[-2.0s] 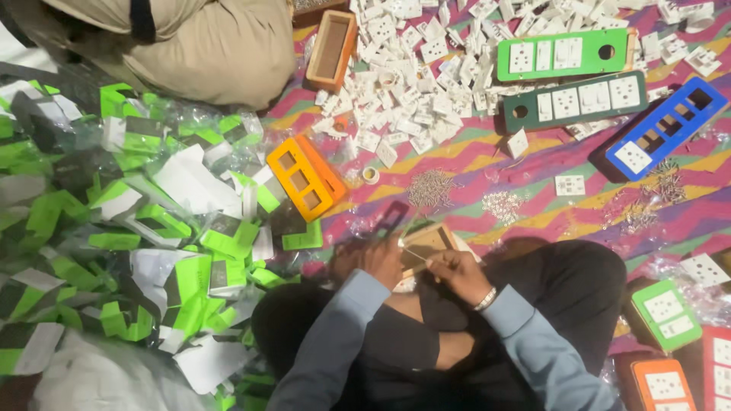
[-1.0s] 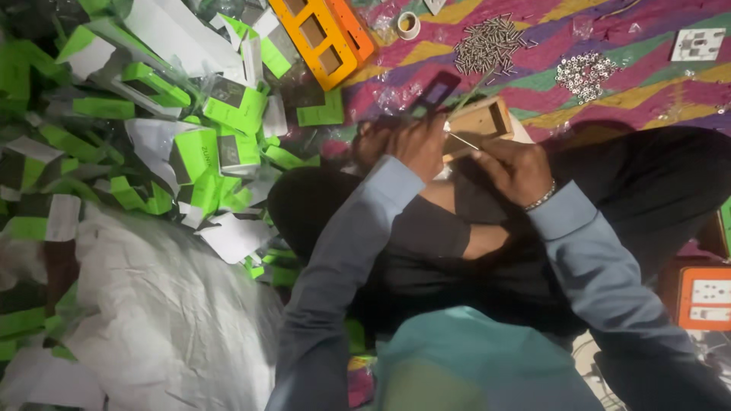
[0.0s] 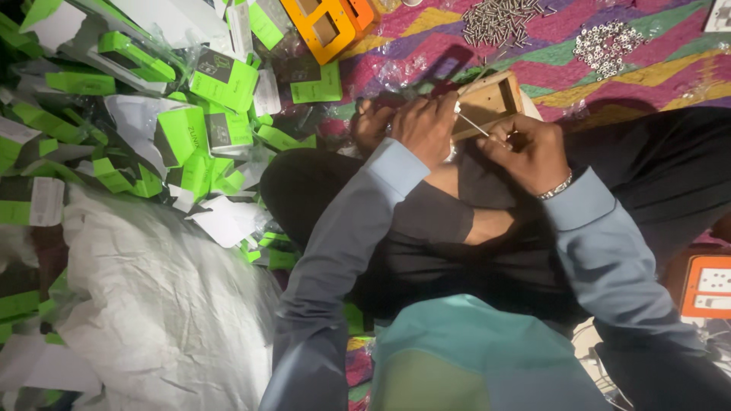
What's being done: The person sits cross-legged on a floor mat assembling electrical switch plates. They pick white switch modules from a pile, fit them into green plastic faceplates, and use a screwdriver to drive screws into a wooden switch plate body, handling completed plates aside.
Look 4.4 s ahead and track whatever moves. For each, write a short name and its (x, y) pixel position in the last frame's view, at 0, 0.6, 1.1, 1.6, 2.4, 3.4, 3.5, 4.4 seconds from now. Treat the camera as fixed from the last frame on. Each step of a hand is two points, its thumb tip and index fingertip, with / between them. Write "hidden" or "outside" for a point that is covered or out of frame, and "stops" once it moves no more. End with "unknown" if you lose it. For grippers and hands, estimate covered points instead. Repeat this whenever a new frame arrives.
right hand: (485, 142)/(496, 140) (487, 134)/(493, 139) (488, 139)/(494, 126) (484, 139)/(499, 131) (487, 131)/(498, 128) (487, 139)/(500, 123) (487, 136)/(498, 126) (491, 126)/(498, 130)

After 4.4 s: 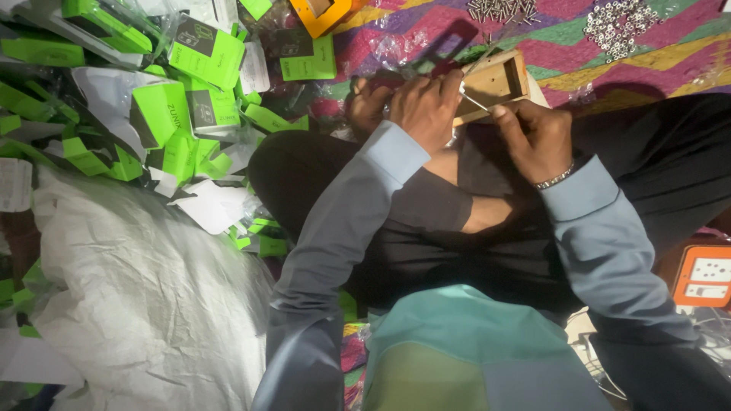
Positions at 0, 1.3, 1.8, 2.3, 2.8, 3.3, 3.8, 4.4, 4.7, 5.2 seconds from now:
right hand: (493, 109)/(500, 112) (487, 123)/(502, 111) (492, 115)/(499, 117) (489, 125)/(502, 115) (483, 128)/(494, 119) (485, 123)/(504, 115) (491, 117)/(494, 129) (486, 125)/(498, 116) (488, 120)/(494, 123) (490, 115)/(500, 126)

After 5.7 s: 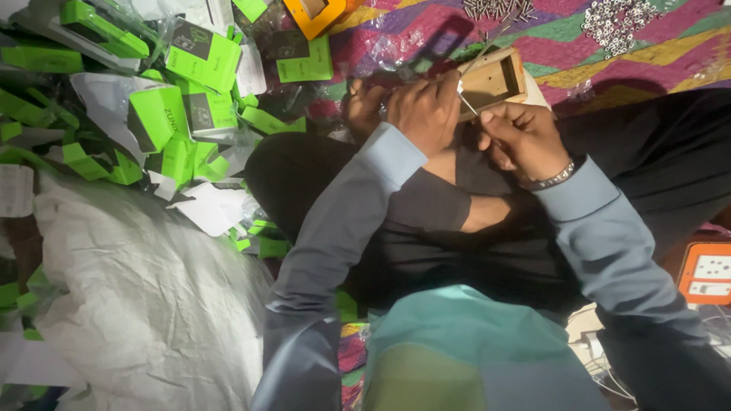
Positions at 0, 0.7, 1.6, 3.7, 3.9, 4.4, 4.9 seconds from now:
green plastic faceplate with white modules: (464, 74) (444, 52) (484, 65) (411, 87) (443, 83) (455, 77) (460, 81)
small screwdriver: (476, 114) (516, 95) hidden hidden hidden hidden hidden
left hand: (454, 97)/(452, 74) (441, 72)/(436, 51) (481, 57)/(481, 46) (432, 101)/(449, 90) (428, 97)/(468, 81) (434, 90)/(482, 81) (439, 81)/(481, 79)
right hand: (485, 119)/(484, 126) (520, 95)/(519, 89) (668, 123)/(688, 106) unknown

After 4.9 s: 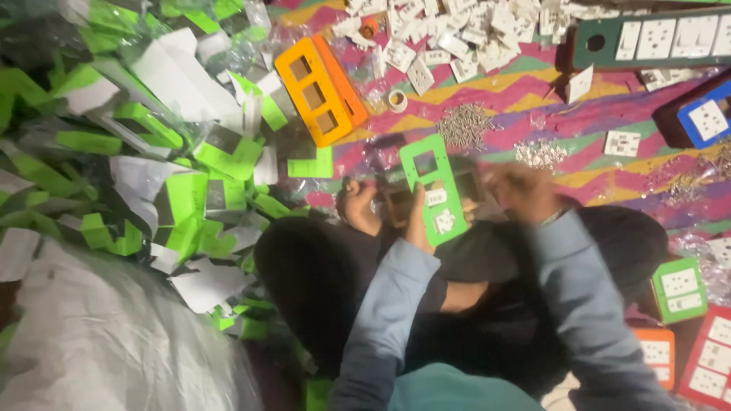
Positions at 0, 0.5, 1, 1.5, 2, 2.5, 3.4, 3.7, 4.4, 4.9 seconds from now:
green plastic faceplate with white modules: (433, 190) (428, 188) (428, 185) (424, 183) (409, 171) (413, 176) (374, 167) (435, 156) (438, 165) (446, 168)
left hand: (417, 188)/(450, 189) (410, 184)/(435, 184) (409, 180)/(435, 181) (403, 179)/(431, 177) (369, 176)/(359, 168) (373, 176)/(369, 170) (409, 168)/(388, 159) (433, 187)/(413, 155) (445, 194)/(424, 162) (453, 196)/(427, 163)
right hand: (492, 182)/(485, 172) (444, 196)/(444, 191) (445, 193)/(445, 185) (441, 197)/(447, 186) (444, 175)/(435, 158) (451, 174)/(434, 155) (445, 180)/(432, 165) (465, 138)/(463, 117) (551, 135)/(567, 112) (601, 217)/(611, 216)

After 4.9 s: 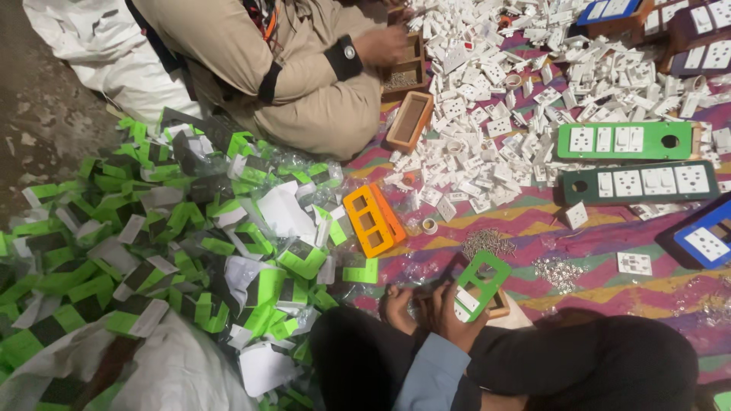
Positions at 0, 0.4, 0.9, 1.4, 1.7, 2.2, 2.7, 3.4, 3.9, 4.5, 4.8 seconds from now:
green plastic faceplate with white modules: (476, 287) (476, 288) (458, 288) (471, 283) (472, 280) (473, 275) (415, 275) (460, 282) (458, 292) (452, 298) (449, 298)
left hand: (486, 313)/(459, 282) (484, 313)/(458, 282) (468, 312)/(442, 283) (479, 307)/(457, 281) (480, 308)/(457, 278) (478, 309)/(454, 280) (406, 286)/(406, 267) (458, 300)/(458, 288) (461, 299)/(458, 296) (456, 302)/(458, 293) (450, 303)/(447, 296)
right hand: (658, 351)/(670, 351) (652, 347)/(664, 348) outside outside outside (706, 356)/(719, 350) (693, 338)/(706, 329) (505, 262)/(510, 260) (502, 302)/(507, 292) (472, 304)/(473, 302) (473, 305)/(480, 286)

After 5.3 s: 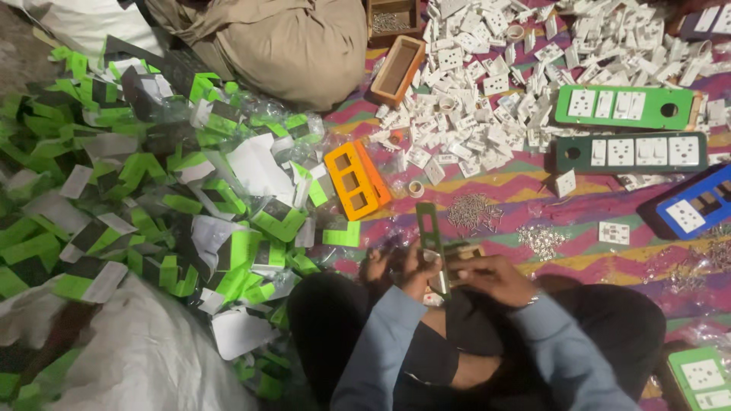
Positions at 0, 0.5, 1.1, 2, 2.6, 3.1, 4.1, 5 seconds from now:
green plastic faceplate with white modules: (433, 249) (424, 239) (439, 255) (458, 276) (456, 276) (448, 275) (436, 269) (443, 273)
left hand: (442, 259)/(430, 234) (418, 245)/(424, 230) (434, 257)/(445, 253) (449, 284)/(461, 276) (446, 281)/(461, 276) (441, 273)/(453, 271) (429, 270)/(440, 273) (430, 279)/(441, 277)
right hand: (467, 276)/(458, 266) (537, 228)/(543, 222) (528, 220)/(536, 214) (463, 281)/(460, 264) (459, 278)/(456, 266) (458, 269)/(457, 257) (443, 278)/(442, 271) (450, 279)/(451, 272)

